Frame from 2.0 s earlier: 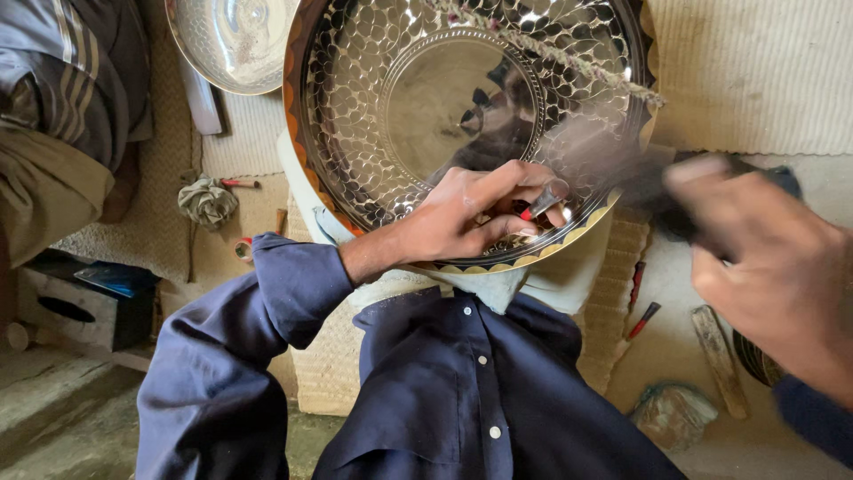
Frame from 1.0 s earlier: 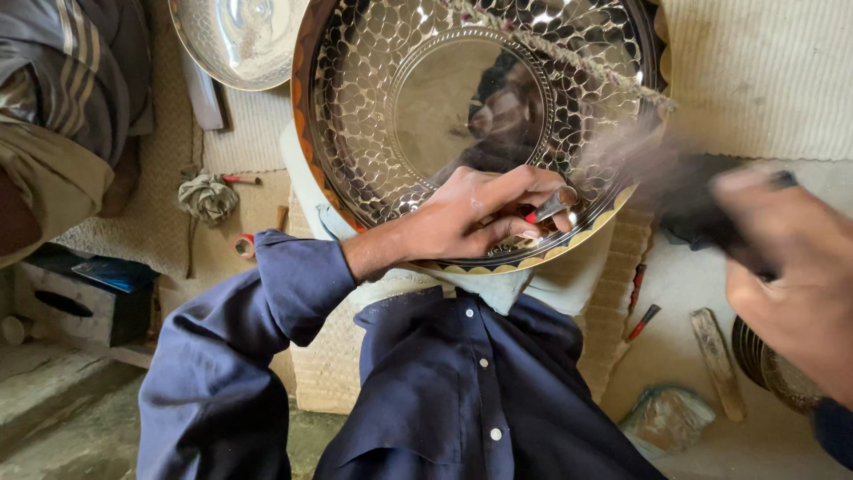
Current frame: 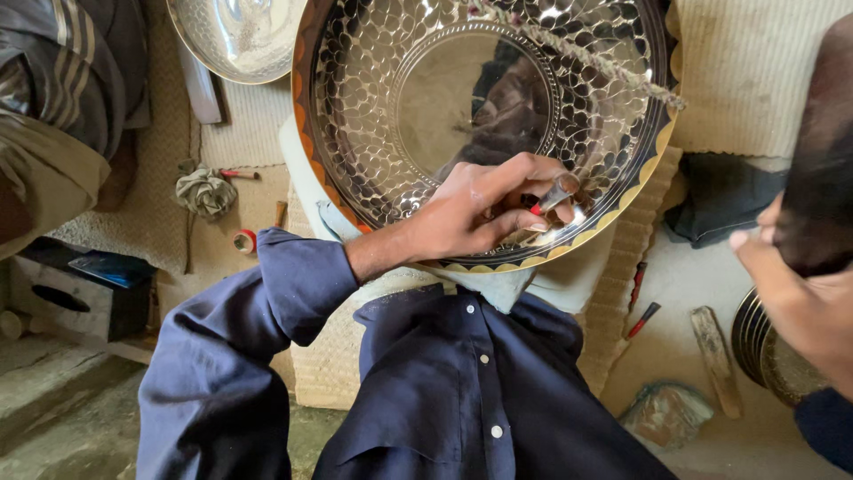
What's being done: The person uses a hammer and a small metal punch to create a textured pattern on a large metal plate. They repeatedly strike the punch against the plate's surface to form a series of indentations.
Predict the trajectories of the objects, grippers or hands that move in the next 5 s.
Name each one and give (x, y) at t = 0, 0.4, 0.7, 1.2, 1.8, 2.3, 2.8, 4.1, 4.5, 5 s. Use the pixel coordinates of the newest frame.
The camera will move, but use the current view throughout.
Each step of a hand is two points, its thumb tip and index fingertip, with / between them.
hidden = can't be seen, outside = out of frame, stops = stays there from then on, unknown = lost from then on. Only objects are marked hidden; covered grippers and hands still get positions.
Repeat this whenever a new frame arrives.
small metal punch with red band: (553, 197) (548, 195) (552, 196) (542, 204) (540, 206) (549, 198) (543, 178) (554, 192) (554, 192) (545, 196)
dark wooden mallet: (824, 153) (825, 190) (699, 154) (638, 192) (646, 193) (685, 168) (661, 160) (681, 163) (701, 167) (657, 182)
left hand: (531, 221)/(557, 169) (536, 218)/(558, 166) (540, 221)/(565, 174) (539, 224)/(567, 180) (538, 222)/(552, 188) (539, 224)/(556, 185) (535, 201)/(552, 151) (534, 214)/(560, 167) (538, 217)/(569, 162) (534, 216)/(543, 181)
right hand: (743, 254)/(727, 175) (743, 217)/(771, 195) (705, 230)/(728, 164) (717, 232)/(714, 159) (746, 244)/(726, 163) (740, 238)/(739, 165) (738, 228)/(729, 155) (721, 234)/(731, 157) (732, 226)/(736, 161) (746, 226)/(747, 188)

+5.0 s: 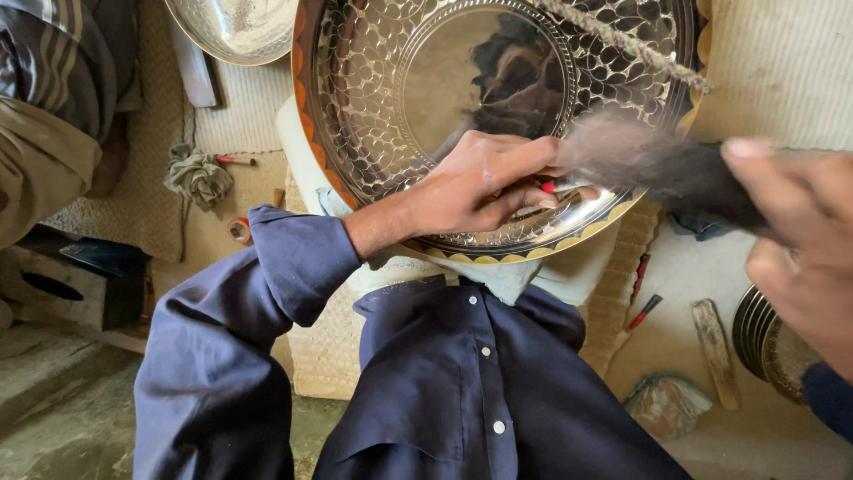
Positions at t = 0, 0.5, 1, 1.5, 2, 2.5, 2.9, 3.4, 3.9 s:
small metal punch with red band: (560, 183) (557, 174) (573, 164) (568, 158) (566, 165) (574, 161) (572, 161) (560, 168) (578, 144)
dark wooden mallet: (673, 171) (664, 161) (730, 192) (823, 235) (650, 150) (774, 137) (742, 132) (653, 150) (702, 142)
left hand: (547, 204)/(558, 166) (550, 192)/(574, 150) (553, 186)/(593, 134) (556, 183)/(584, 131) (553, 185)/(581, 135) (558, 187)/(586, 131) (555, 183)/(585, 128) (557, 190)/(588, 139) (566, 174)/(587, 125)
right hand: (763, 217)/(771, 176) (751, 227)/(773, 187) (618, 232)/(706, 214) (715, 231)/(802, 169) (731, 223)/(741, 138) (729, 215)/(786, 126) (743, 209)/(771, 125) (762, 214)/(778, 144) (728, 215)/(775, 152)

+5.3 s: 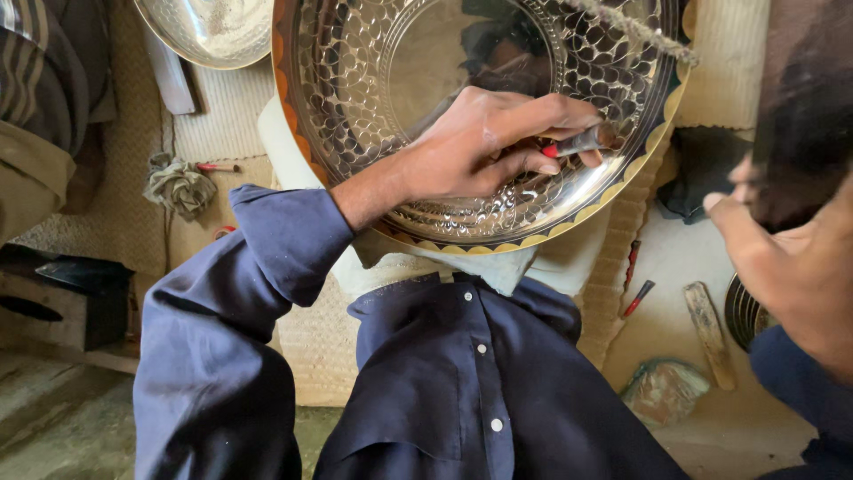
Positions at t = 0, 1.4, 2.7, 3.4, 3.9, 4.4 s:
small metal punch with red band: (578, 143) (563, 102) (595, 175) stops
dark wooden mallet: (806, 107) (695, 122) (721, 197) (824, 186) (704, 192) (770, 184)
left hand: (551, 169)/(582, 119) (558, 137)/(580, 89) (564, 191)/(624, 145) (568, 195)/(618, 148) (554, 186)/(623, 146) (554, 194)/(626, 150)
right hand: (722, 202)/(807, 104) (698, 189)/(779, 122) (731, 257)/(781, 231) (734, 240)/(799, 193) (762, 259)/(768, 196) (747, 252)/(822, 182)

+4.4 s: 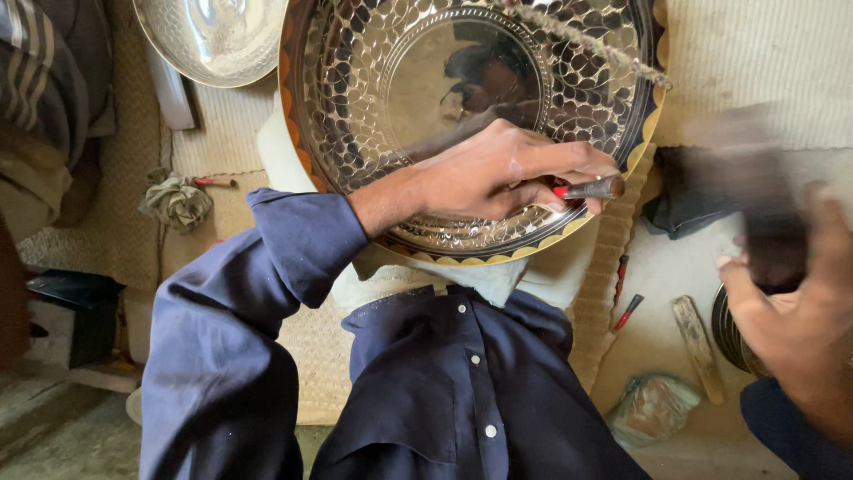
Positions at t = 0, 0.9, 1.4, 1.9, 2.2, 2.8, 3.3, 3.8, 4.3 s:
small metal punch with red band: (588, 189) (587, 183) (595, 184) (595, 170) (593, 174) (586, 173) (597, 169) stops
dark wooden mallet: (753, 197) (717, 189) (818, 266) (729, 191) (710, 190) (690, 187) (750, 181) (817, 164) (700, 189)
left hand: (551, 204)/(618, 164) (562, 209)/(611, 160) (564, 202)/(616, 161) (572, 198)/(604, 149) (571, 197)/(609, 142) (568, 186)/(609, 141) (568, 186)/(617, 142) (575, 189)/(620, 147) (574, 196)/(614, 147)
right hand: (733, 262)/(800, 196) (725, 251)/(792, 199) (748, 254)/(791, 236) (717, 264)/(777, 209) (731, 256)/(781, 197) (741, 249)/(767, 188) (743, 250)/(813, 175) (748, 251)/(802, 186) (745, 253)/(774, 202)

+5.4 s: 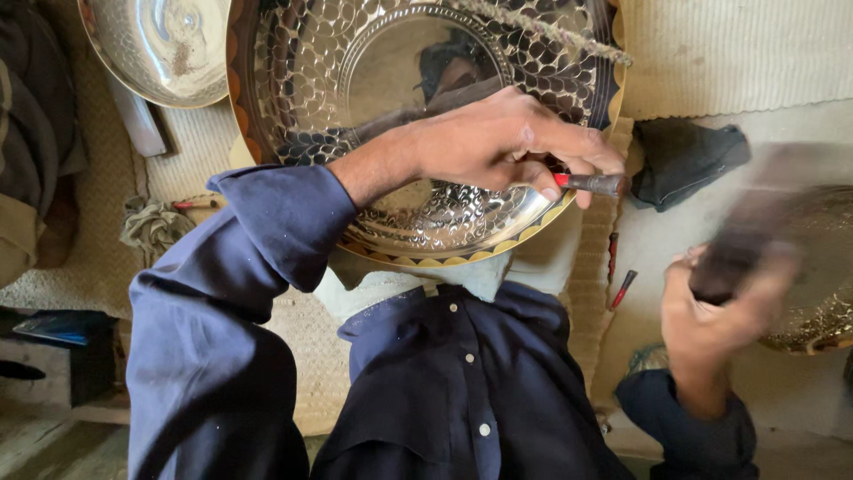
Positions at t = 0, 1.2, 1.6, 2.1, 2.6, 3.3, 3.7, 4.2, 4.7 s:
small metal punch with red band: (588, 183) (587, 181) (586, 182) (569, 130) (545, 155) (549, 154) (551, 154) (540, 159) (555, 154)
dark wooden mallet: (753, 224) (759, 233) (697, 214) (709, 197) (689, 178) (713, 131) (750, 124) (637, 152) (695, 126)
left hand: (535, 173)/(621, 167) (535, 180)/(624, 164) (544, 183)/(627, 164) (562, 156)/(602, 114) (528, 175)/(562, 133) (528, 174)/(561, 125) (525, 175)/(560, 131) (526, 177)/(564, 142) (529, 177)/(570, 125)
right hand: (682, 266)/(791, 235) (755, 268)/(782, 215) (763, 264)/(793, 207) (673, 247)/(752, 197) (598, 231)/(650, 209) (693, 202)/(755, 146) (699, 202)/(769, 129) (720, 202)/(706, 131) (699, 202)/(754, 115)

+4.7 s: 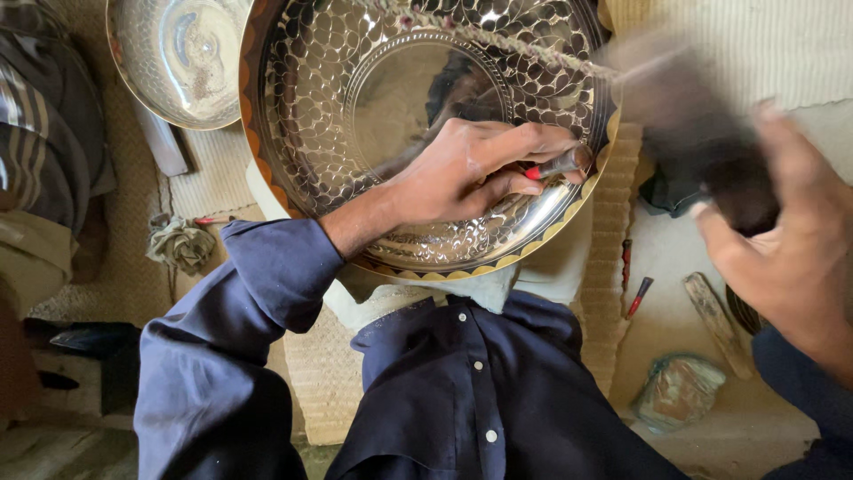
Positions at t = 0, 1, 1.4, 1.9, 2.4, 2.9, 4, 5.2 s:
small metal punch with red band: (554, 165) (556, 156) (539, 148) (554, 216) (558, 220) (561, 199) stops
dark wooden mallet: (700, 133) (813, 197) (729, 187) (736, 239) (682, 246) (777, 260) (667, 188) (751, 188)
left hand: (530, 188)/(569, 137) (532, 180)/(561, 129) (535, 176)/(554, 128) (523, 217)/(580, 205) (496, 209)/(586, 206) (538, 223)/(580, 182) stops
right hand: (706, 210)/(760, 124) (734, 206)/(755, 181) (625, 232)/(698, 190) (644, 271)/(742, 250) (692, 288)/(726, 271) (685, 271)/(813, 272) (728, 244)/(736, 199) (722, 237)/(760, 189)

